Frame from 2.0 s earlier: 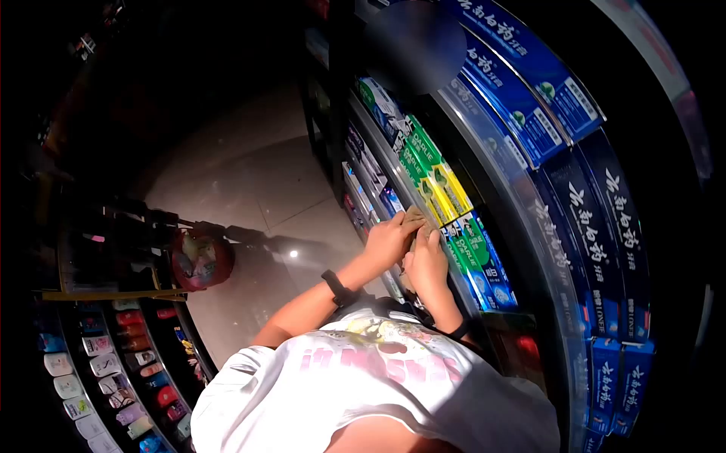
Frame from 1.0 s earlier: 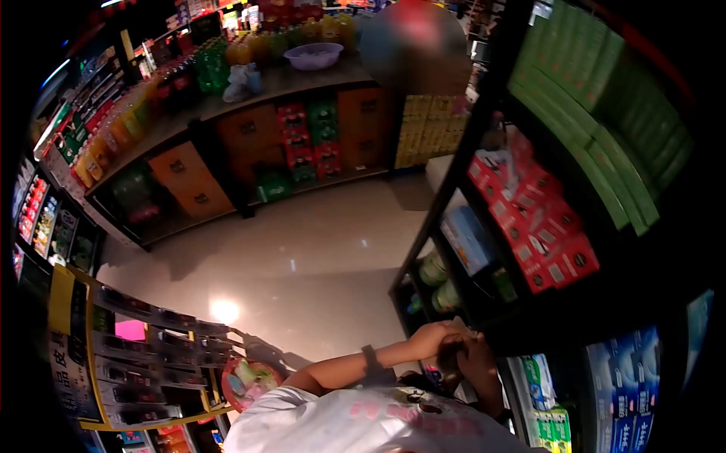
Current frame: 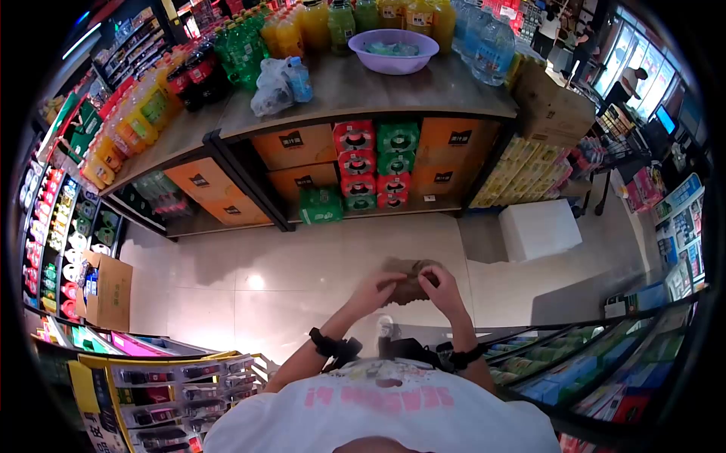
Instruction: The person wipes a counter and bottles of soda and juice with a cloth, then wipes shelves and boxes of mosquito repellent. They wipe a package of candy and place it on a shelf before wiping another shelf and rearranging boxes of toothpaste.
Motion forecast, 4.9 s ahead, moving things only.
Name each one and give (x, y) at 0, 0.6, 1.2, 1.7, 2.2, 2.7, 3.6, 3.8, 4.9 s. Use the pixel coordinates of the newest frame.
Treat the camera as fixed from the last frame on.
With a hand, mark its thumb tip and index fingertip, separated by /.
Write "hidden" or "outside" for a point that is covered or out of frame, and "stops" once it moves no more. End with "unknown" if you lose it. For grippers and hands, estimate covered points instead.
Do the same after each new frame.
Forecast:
brown cleaning cloth: (408, 282) (385, 162) (372, 96) (406, 90) (472, 96) (471, 97) (373, 92) (368, 91) (395, 84)
left hand: (396, 284)/(405, 276) (370, 159)/(380, 147) (365, 105)/(365, 92) (407, 92)/(398, 83) (482, 102)/(472, 91) unknown
right hand: (421, 275)/(421, 271) (395, 160)/(395, 150) (369, 101)/(371, 91) (403, 91)/(402, 83) (476, 103)/(476, 93) (474, 101)/(474, 91) (366, 105)/(367, 92) (366, 98)/(366, 87) (392, 93)/(392, 79)

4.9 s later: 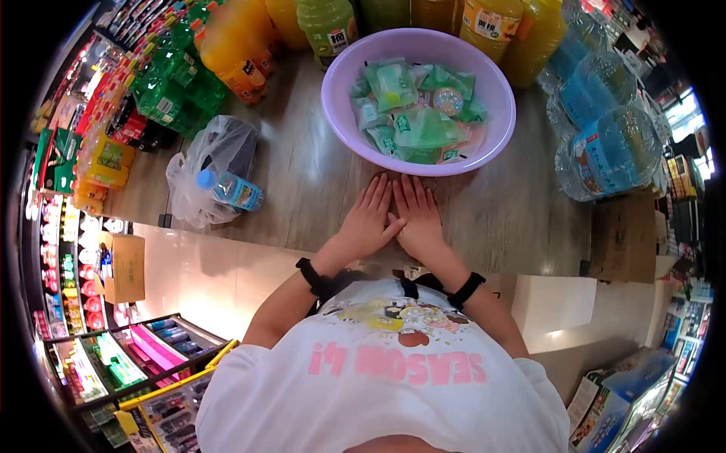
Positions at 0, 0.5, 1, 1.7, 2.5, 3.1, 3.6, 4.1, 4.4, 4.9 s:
brown cleaning cloth: (400, 195) (396, 220) (403, 236) (378, 234) (334, 226) (215, 240) (182, 211) (182, 186) (182, 192) (152, 181)
left hand: (402, 219)/(387, 180) (403, 245)/(382, 210) (415, 261)/(387, 222) (388, 250)/(364, 216) outside (223, 265)/(211, 245) (179, 230)/(175, 211) (181, 208)/(178, 184) (175, 222)/(178, 191) (147, 192)/(151, 173)
right hand: (390, 212)/(397, 178) (391, 241)/(392, 207) (399, 251)/(398, 220) (377, 248)/(373, 215) (342, 240)/(341, 214) (229, 249)/(223, 239) (190, 226)/(186, 206) (182, 203)/(184, 181) (181, 216)/(185, 189) (155, 191)/(156, 170)

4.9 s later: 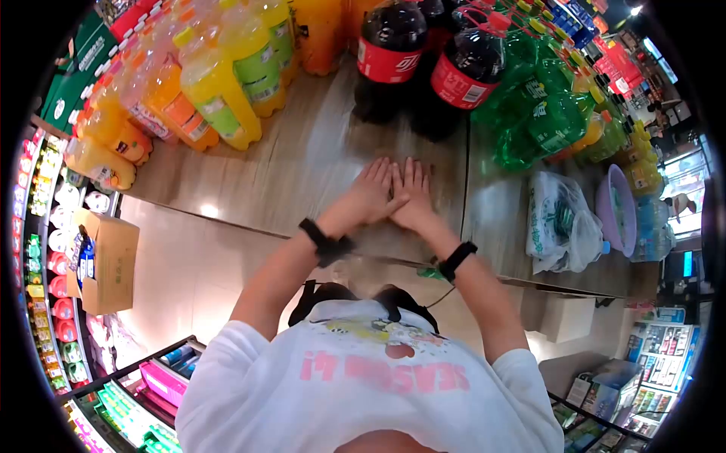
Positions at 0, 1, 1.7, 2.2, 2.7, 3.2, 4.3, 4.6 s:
brown cleaning cloth: (397, 179) (336, 217) (327, 119) (259, 191) (412, 228) (287, 192) (213, 189) (278, 187)
left hand: (405, 198)/(389, 161) (340, 253)/(324, 214) (320, 126)/(318, 111) (260, 239)/(244, 201) (385, 265)/(404, 215) (275, 233)/(274, 194) (210, 215)/(197, 184) (272, 231)/(269, 188)
right hand: (385, 195)/(397, 161) (332, 248)/(335, 211) (327, 132)/(334, 114) (254, 227)/(254, 196) (391, 250)/(411, 221) (276, 220)/(284, 190) (210, 213)/(206, 184) (271, 222)/(279, 189)

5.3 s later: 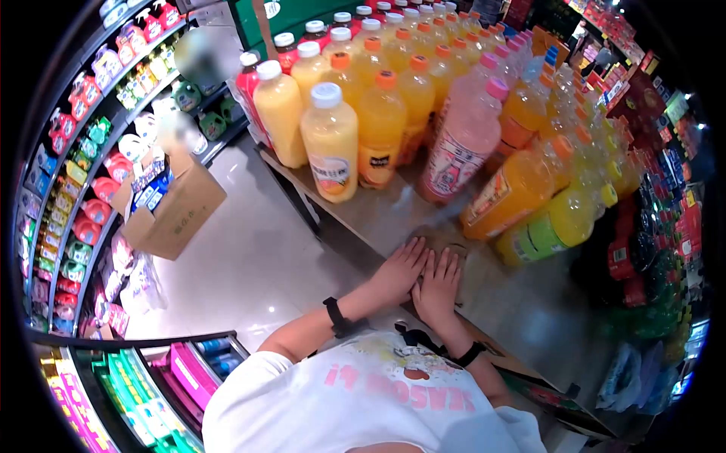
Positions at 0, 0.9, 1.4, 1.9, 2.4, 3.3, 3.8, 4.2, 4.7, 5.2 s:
brown cleaning cloth: (438, 251) (450, 274) (449, 257) (543, 312) (562, 354) (542, 346) (666, 265) (648, 261) (612, 288) (615, 268)
left hand: (414, 282)/(426, 248) (430, 287)/(450, 262) (430, 293)/(446, 250) (524, 342)/(541, 307) (540, 372)/(563, 346) (625, 285)/(637, 253) (646, 266)/(646, 232) (640, 267)/(645, 230) (617, 281)/(623, 241) (580, 305)/(580, 285)
right hand: (414, 275)/(434, 246) (428, 289)/(452, 268) (433, 273)/(448, 253) (528, 325)/(541, 308) (547, 358)/(562, 345) (558, 343)/(559, 334) (675, 269)/(679, 257) (651, 262)/(661, 251) (620, 280)/(625, 269) (609, 277)/(620, 262)

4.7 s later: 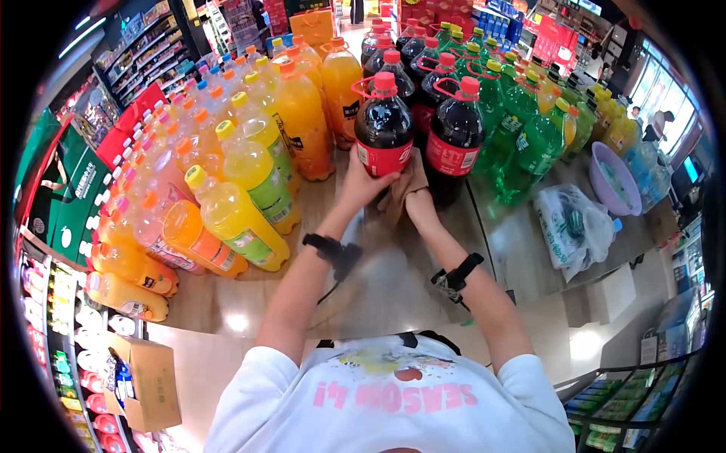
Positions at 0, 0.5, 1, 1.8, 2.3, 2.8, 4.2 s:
brown cleaning cloth: (406, 183) (378, 167) (360, 138) (227, 201) (272, 247) (266, 266) (385, 326)
left hand: (399, 173)/(367, 133) (373, 240)/(365, 219) (316, 280)/(315, 265) (244, 240)/(191, 215) (219, 239)/(196, 215) (224, 253)/(200, 223) (350, 330)/(365, 312)
right hand: (402, 168)/(408, 150) (386, 181)/(372, 159) (359, 146)/(351, 131) (229, 205)/(232, 180) (270, 249)/(270, 219) (263, 276)/(255, 246) (420, 327)/(408, 306)

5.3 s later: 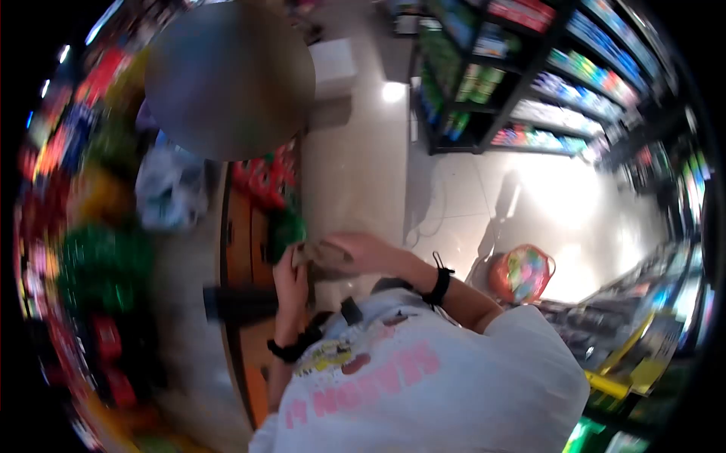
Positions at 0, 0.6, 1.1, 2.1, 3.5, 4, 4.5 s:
brown cleaning cloth: (321, 257) (408, 134) (519, 118) (552, 105) hidden hidden hidden
left hand: (302, 258)/(301, 241) (397, 116)/(400, 129) (514, 89)/(511, 102) (542, 93)/(545, 102) (512, 59)/(511, 56) (507, 64)/(506, 64) (499, 43)/(502, 40)
right hand: (334, 267)/(320, 236) (428, 133)/(424, 126) (534, 147)/(535, 143) (557, 106)/(552, 103) (510, 68)/(510, 59) (507, 68)/(504, 64) (502, 53)/(501, 46)

